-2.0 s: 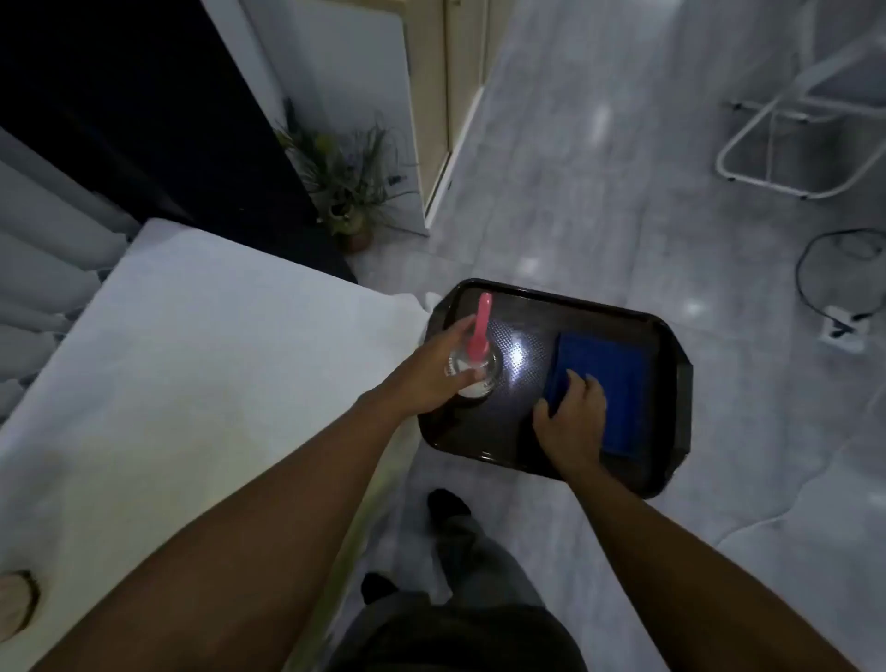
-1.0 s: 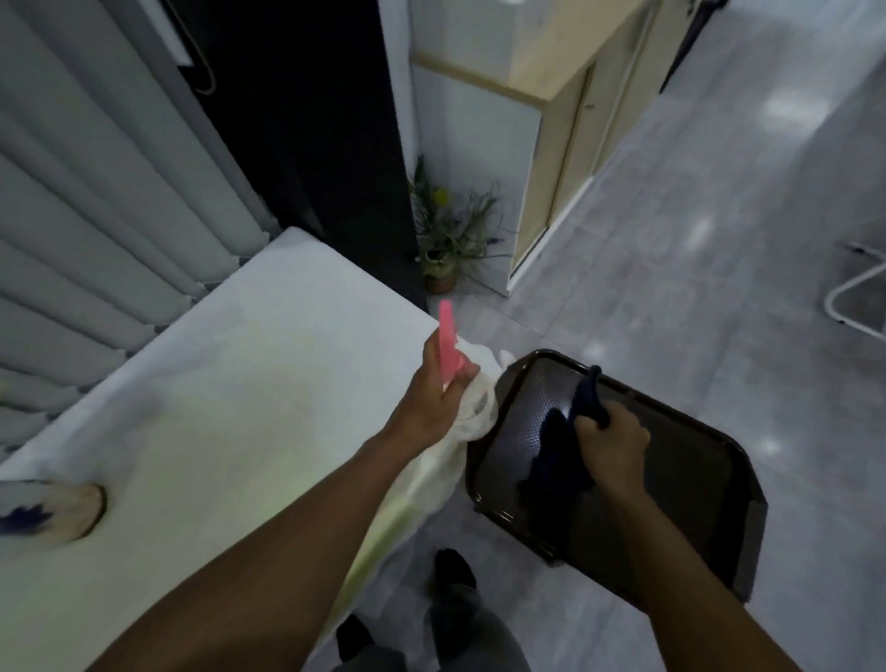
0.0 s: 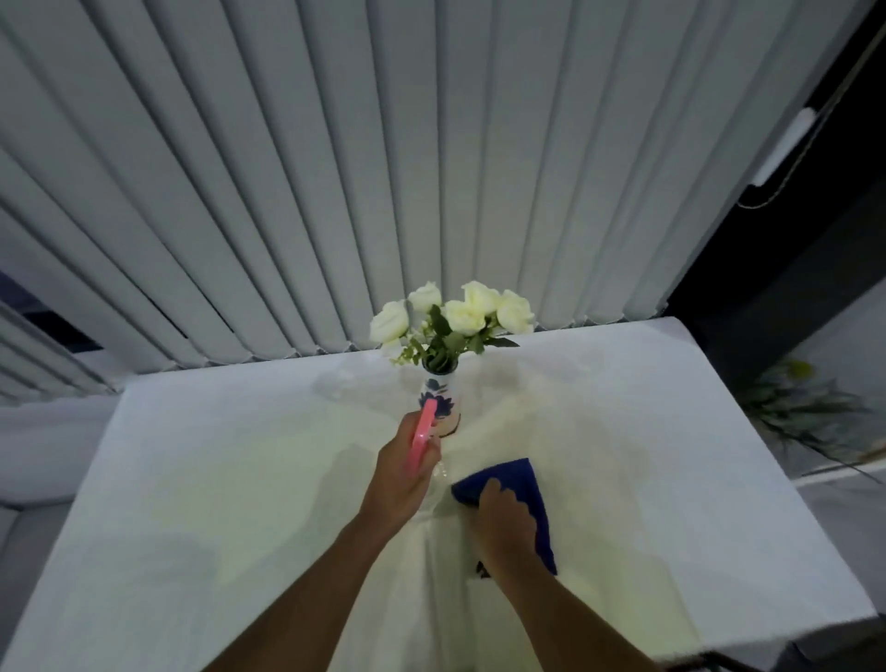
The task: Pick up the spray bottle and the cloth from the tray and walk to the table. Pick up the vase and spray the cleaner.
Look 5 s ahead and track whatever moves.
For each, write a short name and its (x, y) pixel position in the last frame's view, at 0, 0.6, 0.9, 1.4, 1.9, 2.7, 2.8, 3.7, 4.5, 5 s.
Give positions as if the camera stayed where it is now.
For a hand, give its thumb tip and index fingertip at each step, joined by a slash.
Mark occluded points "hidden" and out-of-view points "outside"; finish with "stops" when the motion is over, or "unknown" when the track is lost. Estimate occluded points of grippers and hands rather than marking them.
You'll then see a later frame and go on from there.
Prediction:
clear spray bottle with pink trigger: (426, 468) (385, 475) (386, 478) (394, 464) (441, 441) (445, 487) (438, 494) (368, 462) (467, 490) (465, 506)
blue cloth: (512, 507) (495, 522) stops
blue and white vase with white roses: (439, 398) (439, 398) (439, 401) (452, 335) (469, 245) (479, 247) (482, 249) (482, 284) (428, 280) (431, 282)
left hand: (434, 438)/(439, 416) (394, 442)/(402, 426) (395, 446)/(402, 427) (407, 411)/(416, 403) (451, 353)/(455, 374) (473, 399)/(465, 408) (460, 399)/(458, 411) (372, 348)/(391, 389) (513, 407)/(475, 397) (509, 409)/(483, 432)
right hand: (485, 506)/(497, 481) (435, 393)/(461, 368) (425, 377)/(442, 368) (434, 295)/(452, 290) (443, 179)/(467, 178) (455, 177)/(480, 174) (458, 181)/(483, 176) (468, 228)/(475, 214) (391, 225)/(419, 230) (396, 231)/(422, 233)

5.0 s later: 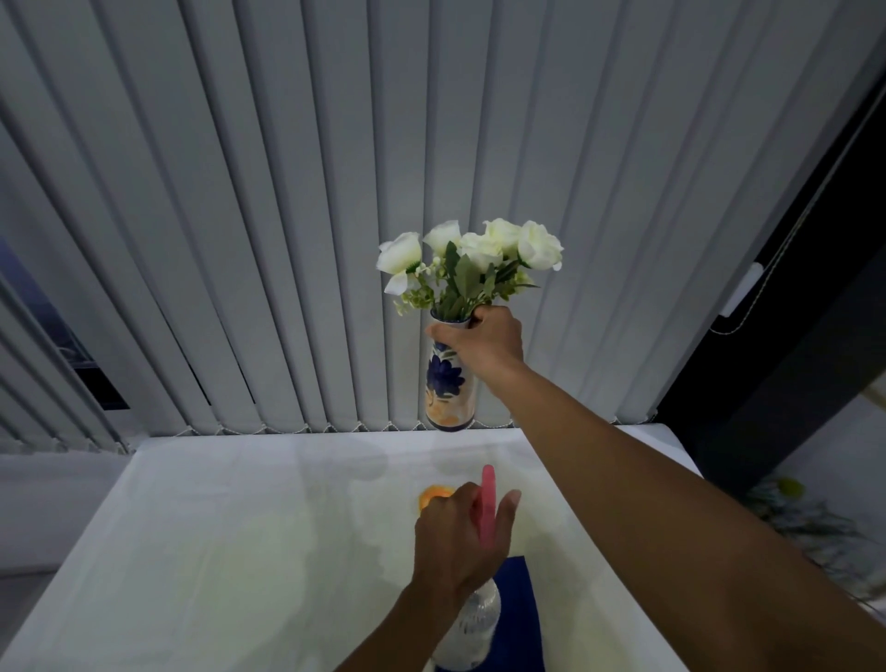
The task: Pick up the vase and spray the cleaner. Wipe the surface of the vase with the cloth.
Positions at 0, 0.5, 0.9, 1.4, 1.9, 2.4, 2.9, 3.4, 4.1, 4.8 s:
clear spray bottle with pink trigger: (472, 589) (459, 571) (458, 575) (393, 533) (353, 550) stops
blue cloth: (511, 621) (511, 621) (511, 621) (511, 621) (511, 621) (511, 621) (489, 612) (499, 591) (497, 414) (475, 411)
blue and white vase with white roses: (450, 374) (465, 383) (464, 381) (461, 446) (438, 476) (437, 482) (440, 479) (444, 482) (454, 430) (453, 365)
left hand: (518, 494)/(491, 517) (500, 485)/(481, 502) (497, 488)/(480, 510) (429, 500)/(404, 475) (383, 530)/(360, 496) (374, 567)/(345, 483) (449, 483)/(436, 450) (452, 463)/(443, 445) (463, 372)/(450, 372) (465, 316)/(448, 321)
right hand: (430, 331)/(451, 335) (448, 341)/(464, 347) (450, 342)/(465, 348) (448, 417)/(463, 415) (428, 459)/(441, 451) (425, 468)/(439, 458) (439, 617)/(491, 567) (492, 613)/(494, 590) (493, 424)/(477, 383) (452, 443)/(438, 390)

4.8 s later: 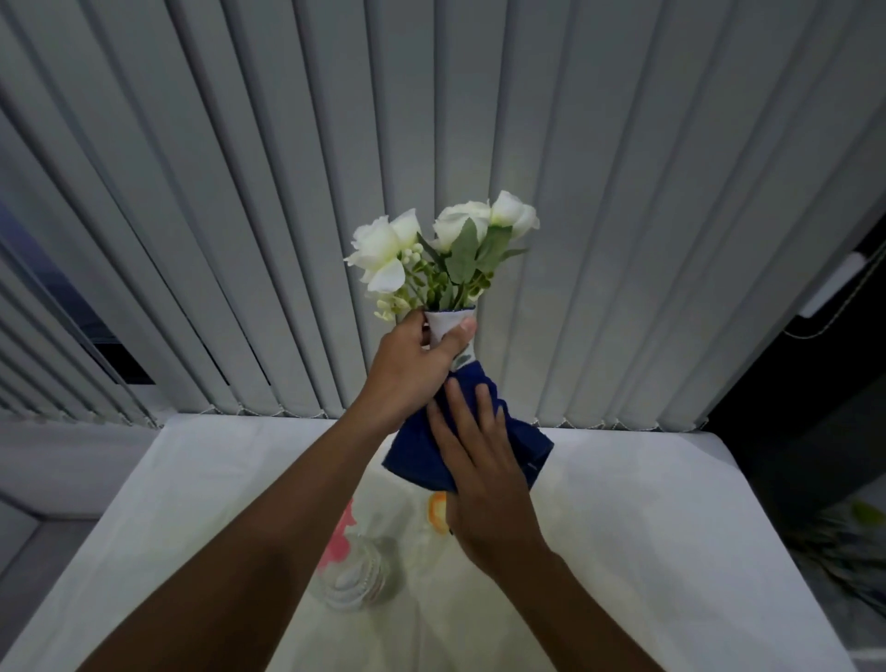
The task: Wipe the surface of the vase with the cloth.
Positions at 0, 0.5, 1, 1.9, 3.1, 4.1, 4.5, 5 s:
blue cloth: (465, 436) (475, 536) (524, 549) (503, 501) (446, 517) (485, 572) (475, 569) (519, 580)
blue and white vase with white roses: (454, 371) (437, 385) (442, 438) (458, 446) (431, 426) (441, 439) (455, 454) (448, 444)
left hand: (469, 317)/(454, 319) (450, 305)/(437, 305) (451, 362)/(451, 362) (447, 363)/(470, 356) (428, 353)/(441, 361) (421, 358)/(442, 364) (461, 381)/(460, 372) (440, 386)/(448, 369)
right hand: (450, 459)/(435, 399) (482, 549)/(462, 512) (531, 509)/(530, 523) (510, 484)/(501, 467) (441, 555)/(450, 493) (496, 524)/(491, 510) (493, 520)/(478, 506) (529, 538)/(509, 528)

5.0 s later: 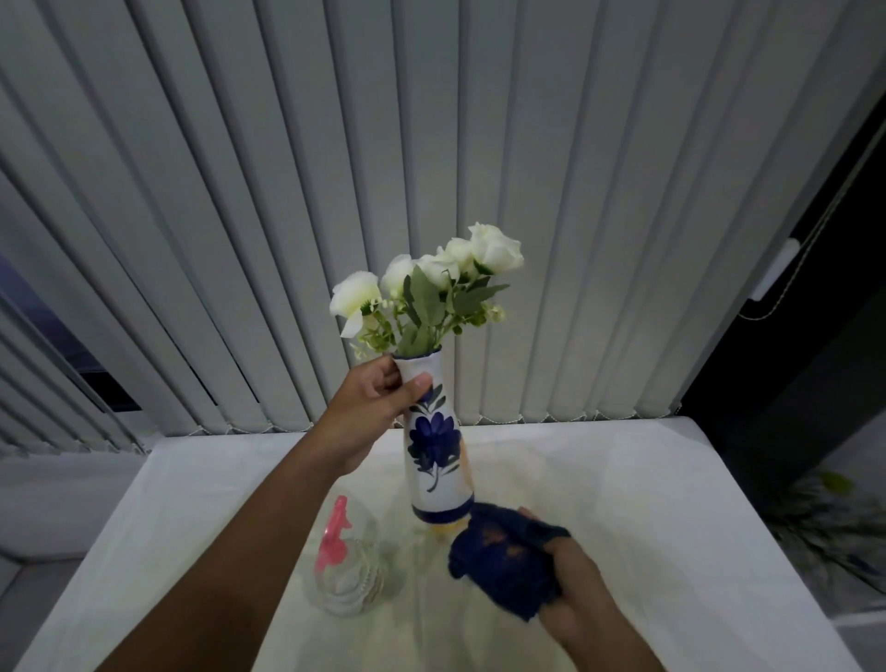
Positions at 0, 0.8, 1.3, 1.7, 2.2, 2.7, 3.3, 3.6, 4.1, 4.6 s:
blue cloth: (508, 558) (450, 498) (452, 515) (491, 515) (486, 536) (528, 456) (447, 488) (465, 487) (493, 553) (541, 472)
blue and white vase with white roses: (433, 436) (423, 436) (428, 427) (444, 438) (445, 447) (439, 458) (439, 438) (443, 442) (468, 451) (447, 452)
left hand: (423, 382)/(429, 367) (413, 382)/(421, 374) (412, 371)/(423, 361) (427, 378)/(439, 363) (459, 363)/(449, 362) (436, 392)/(444, 382) (443, 386)/(448, 380) (443, 381)/(450, 370) (464, 371)/(468, 359) (442, 385)/(450, 371)
right hand: (516, 522)/(498, 515) (447, 538)/(462, 470) (451, 567)/(438, 515) (494, 482)/(480, 467) (485, 501)/(473, 496) (535, 422)/(518, 425) (443, 512)/(454, 445) (464, 493)/(470, 454) (512, 518)/(497, 501) (554, 452)/(543, 455)

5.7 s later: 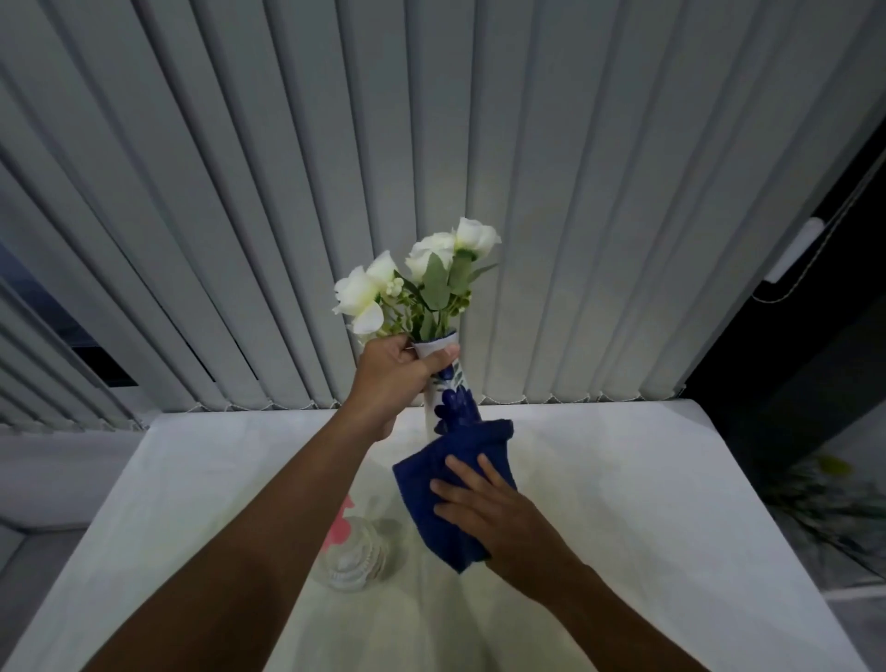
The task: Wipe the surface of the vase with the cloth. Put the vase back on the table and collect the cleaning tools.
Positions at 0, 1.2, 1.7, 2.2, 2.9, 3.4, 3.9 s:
clear spray bottle with pink trigger: (347, 542) (347, 542) (347, 542) (347, 542) (337, 539) (373, 554) outside
blue cloth: (453, 488) (520, 627) (524, 641) (522, 635) (460, 616) (491, 630) outside
blue and white vase with white roses: (448, 402) (444, 472) stops
left hand: (453, 350)/(443, 341) (453, 453)/(443, 434) (460, 454)/(448, 433) (458, 461)/(444, 432) (341, 576)/(352, 532) (397, 559)/(398, 543) outside
right hand: (460, 541)/(436, 507) (551, 621)/(517, 575) (555, 634)/(520, 587) (551, 627)/(518, 582) (487, 602)/(459, 564) (530, 617)/(508, 587) outside

